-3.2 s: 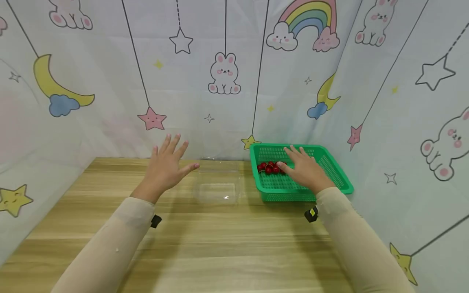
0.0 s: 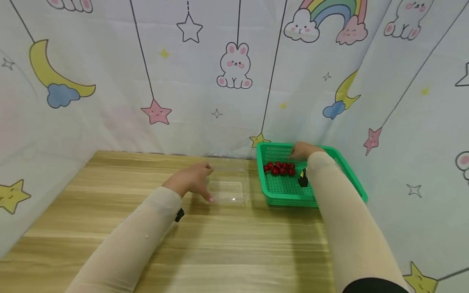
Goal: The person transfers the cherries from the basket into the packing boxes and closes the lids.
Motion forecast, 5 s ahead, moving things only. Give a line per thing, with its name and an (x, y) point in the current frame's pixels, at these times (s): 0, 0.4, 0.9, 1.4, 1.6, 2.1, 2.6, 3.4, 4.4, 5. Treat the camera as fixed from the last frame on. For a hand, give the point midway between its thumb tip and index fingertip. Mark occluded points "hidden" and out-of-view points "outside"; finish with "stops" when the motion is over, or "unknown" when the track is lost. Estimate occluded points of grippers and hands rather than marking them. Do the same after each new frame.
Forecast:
red cherry: (292, 166) (292, 166) hidden hidden hidden (300, 165) (276, 153) (226, 186) (216, 195) (216, 195)
right hand: (284, 158) (287, 164) (284, 169) (284, 173) (285, 172) (290, 163) (270, 154) (222, 187) (215, 187) (257, 153)

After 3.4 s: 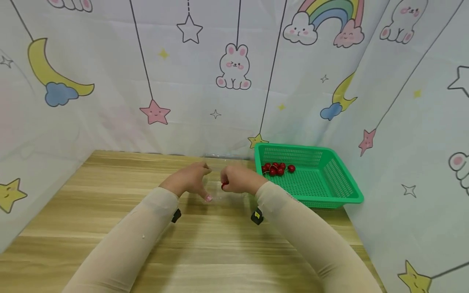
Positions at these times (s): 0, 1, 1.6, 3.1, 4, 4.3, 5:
red cherry: (224, 186) (214, 195) stops
red cherry: (292, 168) (292, 168) (292, 168) hidden hidden (292, 162) (274, 145)
right hand: (221, 187) (214, 187) (255, 153) (283, 168) (284, 168) (288, 163) (265, 150)

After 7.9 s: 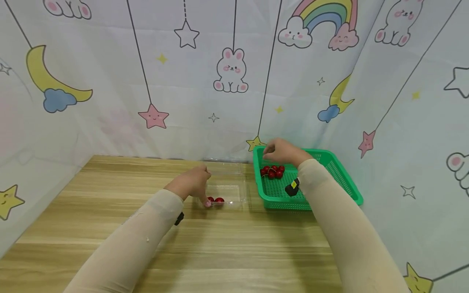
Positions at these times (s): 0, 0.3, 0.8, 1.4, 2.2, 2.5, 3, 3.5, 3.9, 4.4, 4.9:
red cherry: (281, 169) (281, 169) hidden hidden hidden (287, 165) (268, 152) (235, 174) (227, 193) (224, 199) (226, 200)
right hand: (259, 157) (268, 159) (277, 168) (278, 171) (282, 173) (282, 165) (262, 156) (230, 177) (223, 194) (221, 199) (223, 188)

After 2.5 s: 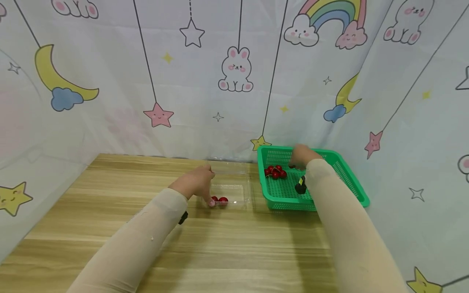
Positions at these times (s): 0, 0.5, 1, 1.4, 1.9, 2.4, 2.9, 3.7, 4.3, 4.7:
red cherry: (292, 165) (272, 152) (239, 173) (231, 193) (228, 199) stops
right hand: (287, 165) (266, 156) (234, 177) (227, 194) (225, 199) (227, 188) (251, 163) (279, 165) (282, 171) (278, 175)

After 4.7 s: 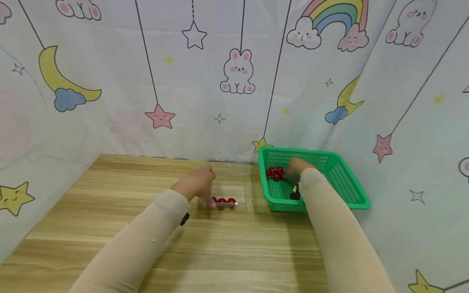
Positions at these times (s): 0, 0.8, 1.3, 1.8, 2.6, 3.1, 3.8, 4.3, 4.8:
red cherry: (284, 176) (285, 176) (284, 171) (259, 162) (220, 192) (215, 193) (215, 189) stops
right hand: (279, 176) (281, 175) (278, 169) (254, 161) (218, 193) (212, 194) (236, 167) (271, 158) (272, 163)

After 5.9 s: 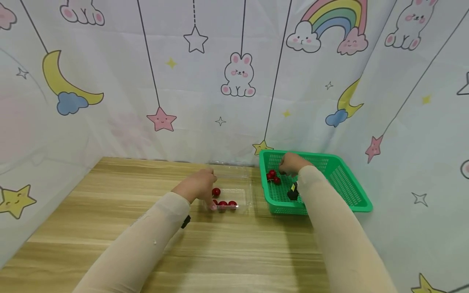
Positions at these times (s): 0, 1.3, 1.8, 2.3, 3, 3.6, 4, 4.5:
red cherry: (283, 172) (223, 190) (219, 195) stops
right hand: (274, 169) (220, 191) (216, 196) (225, 181) (265, 161) (271, 173) (269, 179) (270, 181)

